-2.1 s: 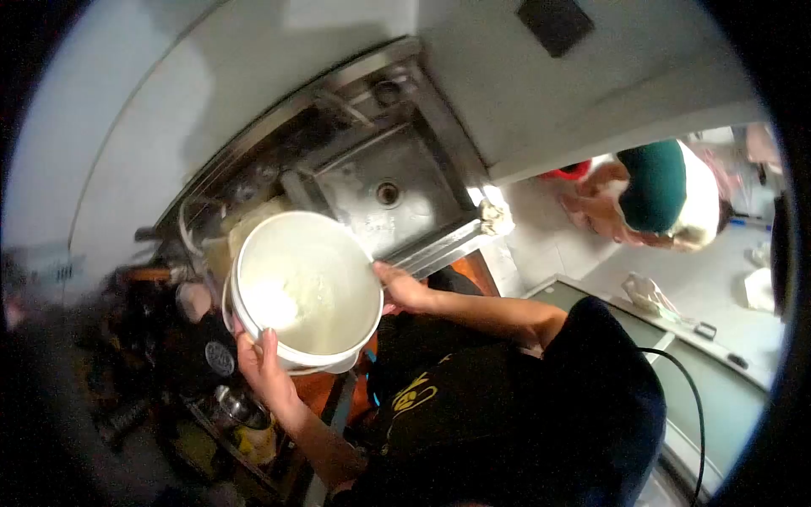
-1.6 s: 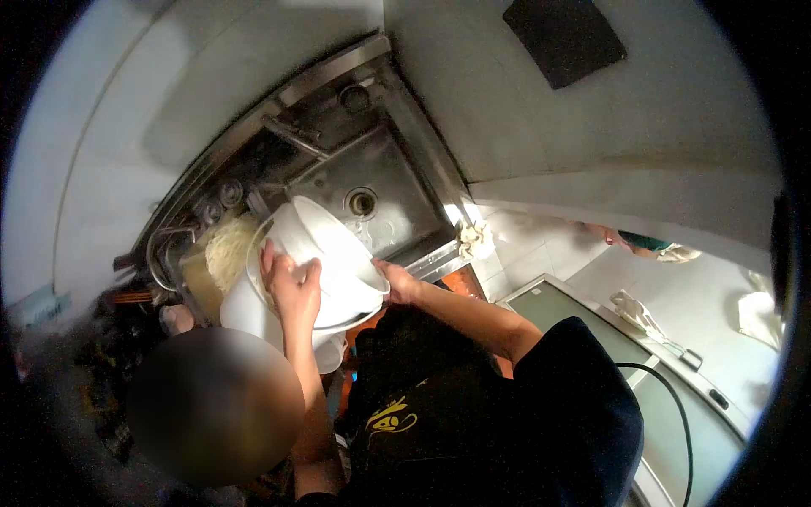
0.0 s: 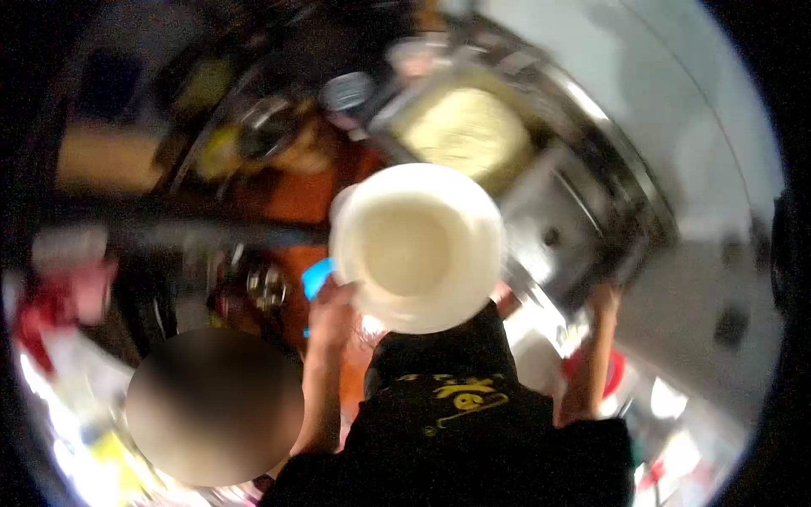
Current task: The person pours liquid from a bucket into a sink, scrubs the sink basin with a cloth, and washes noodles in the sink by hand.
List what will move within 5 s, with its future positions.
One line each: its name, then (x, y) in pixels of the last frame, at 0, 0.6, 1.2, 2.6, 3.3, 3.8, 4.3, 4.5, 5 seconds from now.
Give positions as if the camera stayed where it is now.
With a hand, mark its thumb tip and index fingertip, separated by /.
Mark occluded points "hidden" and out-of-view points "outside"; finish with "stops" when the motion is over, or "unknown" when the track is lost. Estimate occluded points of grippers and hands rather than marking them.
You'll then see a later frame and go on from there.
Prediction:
white plastic bucket: (418, 247) (342, 297) (345, 199) (313, 197) (313, 197) (313, 197) (313, 197) (313, 197) hidden
white plastic bucket: hidden (372, 208) (372, 208) (372, 208) (372, 208) (380, 201) (355, 140) (350, 156) (350, 156)
left hand: (357, 279)/(355, 261) (329, 338)/(319, 331) (383, 374)/(387, 375) (387, 335)/(389, 337) (389, 347)/(392, 347) (387, 350)/(390, 350) (382, 352)/(386, 354) (376, 353)/(379, 353) (343, 321)/(347, 323)
right hand: (592, 278)/(598, 272) (387, 302)/(382, 305) (378, 205)/(375, 209) (313, 178)/(312, 180) (385, 183)/(394, 183) (406, 210)/(404, 207) (368, 154)/(370, 158) (369, 186)/(380, 189) (464, 243)/(461, 233)

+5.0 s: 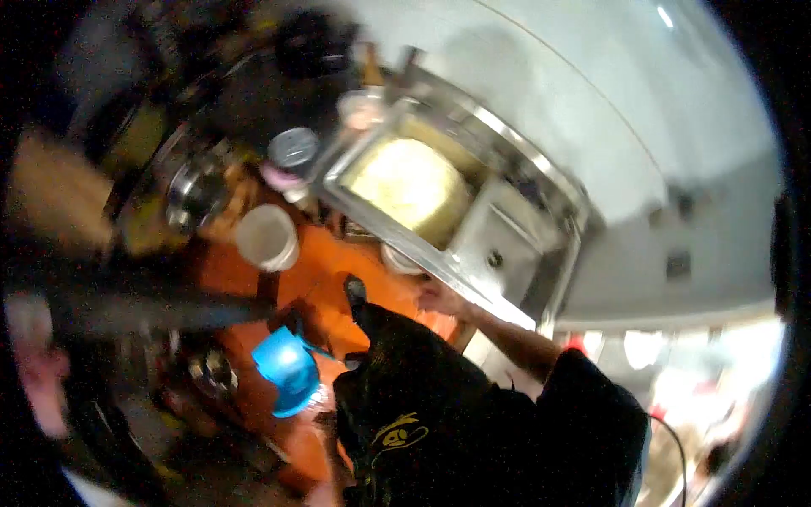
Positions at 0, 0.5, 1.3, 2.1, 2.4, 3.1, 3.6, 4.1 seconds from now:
off-white cleaning cloth: hidden (547, 334) (547, 334) (547, 334) (547, 334) (532, 296) (545, 267) (508, 227)
left hand: (322, 408)/(325, 408) (317, 331)/(321, 337) (304, 248)/(308, 254) (496, 216)/(491, 221) (564, 230)/(565, 235) (510, 207)/(509, 209) (489, 207)/(487, 211) (470, 221)/(466, 226)
right hand: (422, 300)/(414, 291) (493, 288)/(494, 287) (542, 250)/(548, 247) (558, 242)/(552, 235) (560, 264)/(557, 264) (548, 292)/(543, 293) (533, 257)/(536, 260) (505, 219)/(512, 224)

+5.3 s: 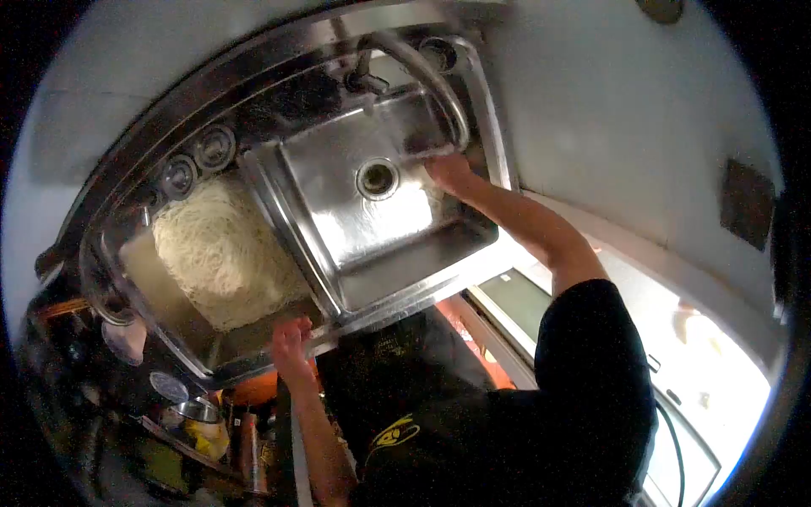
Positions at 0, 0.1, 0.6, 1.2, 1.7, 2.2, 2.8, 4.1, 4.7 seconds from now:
off-white cleaning cloth: (433, 175) (402, 119) (390, 226) (432, 178) (381, 110) (378, 175) (433, 142) hidden hidden
perforated metal drain strainer: (437, 55) (437, 55) (437, 55) (437, 55) (437, 55) (437, 55) (437, 55) (417, 162) (367, 230)
left hand: (292, 325)/(297, 321) (295, 328)/(300, 324) (298, 326)/(303, 323) (292, 332)/(295, 329) (286, 345)/(289, 340) (301, 322)/(305, 316) (417, 135)/(440, 134) (413, 183)/(402, 174) (372, 254)/(358, 250)
right hand: (433, 174)/(430, 160) (416, 144)/(415, 129) (387, 235)/(389, 221) (423, 191)/(426, 179) (373, 124)/(375, 116) (395, 159)/(389, 158) (428, 141)/(438, 130) (450, 138)/(444, 124) (411, 158)/(408, 151)

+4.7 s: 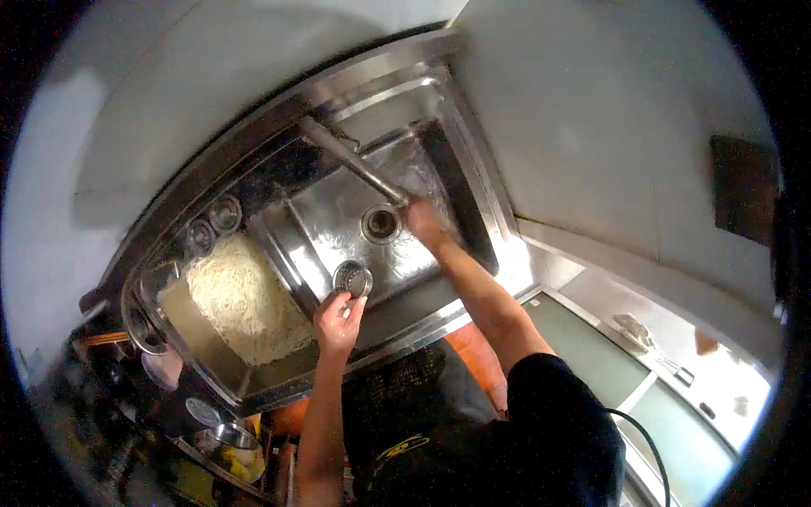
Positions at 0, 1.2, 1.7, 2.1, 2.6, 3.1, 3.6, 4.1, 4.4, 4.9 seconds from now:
off-white cleaning cloth: hidden (416, 207) (328, 261) (325, 318) (360, 266) (397, 213) (432, 170) (457, 227) (475, 260) (496, 275)
perforated metal drain strainer: (352, 279) (441, 214) (395, 228) (381, 225) (381, 225) (381, 225) (381, 225) (381, 225) (381, 225) hidden
round metal sink stopper: (224, 213) (224, 213) (224, 213) (224, 213) (224, 213) (224, 213) (224, 210) (234, 253) (345, 266) (383, 222)
left hand: (363, 299)/(353, 295) (434, 177)/(427, 181) (323, 262)/(323, 239) (294, 310)/(318, 303) (403, 197)/(405, 190) (333, 219)/(328, 211) (231, 212)/(224, 204) (239, 256)/(230, 242) (347, 273)/(341, 259) (383, 234)/(383, 220)
right hand: (404, 203)/(402, 196) (441, 231)/(443, 212) (403, 239)/(404, 230) (405, 193)/(392, 194) (413, 216)/(400, 205) (401, 189)/(387, 186) (416, 159)/(421, 169) (461, 216)/(451, 211) (474, 253)/(477, 240) (503, 266)/(503, 262)

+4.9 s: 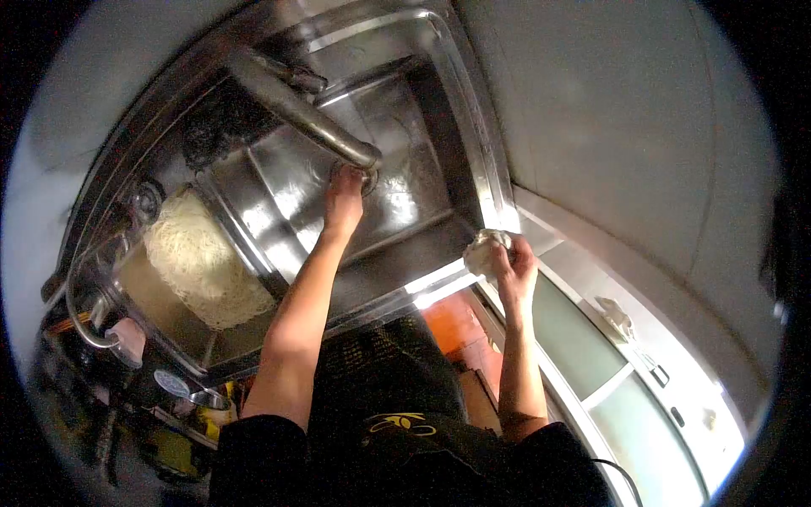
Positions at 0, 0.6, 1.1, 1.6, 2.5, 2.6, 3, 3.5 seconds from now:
off-white cleaning cloth: (487, 253) (511, 271) (506, 258) (506, 258) (506, 258) (506, 258) (506, 258) hidden
bunch of pale noodles: (199, 260) (199, 260) (199, 260) (199, 260) (179, 344) (180, 376) outside (407, 258)
left hand: (356, 190)/(357, 173) (359, 217)/(357, 183) (329, 308)/(325, 296) (213, 300)/(180, 298) (173, 340)/(178, 321) (163, 367)/(168, 346) outside (386, 226)/(405, 213)
right hand: (496, 245)/(497, 240) (537, 269)/(530, 271) (528, 257)/(545, 248) (234, 301)/(218, 262) (177, 372)/(178, 329) (173, 405)/(171, 361) outside (406, 265)/(410, 213)

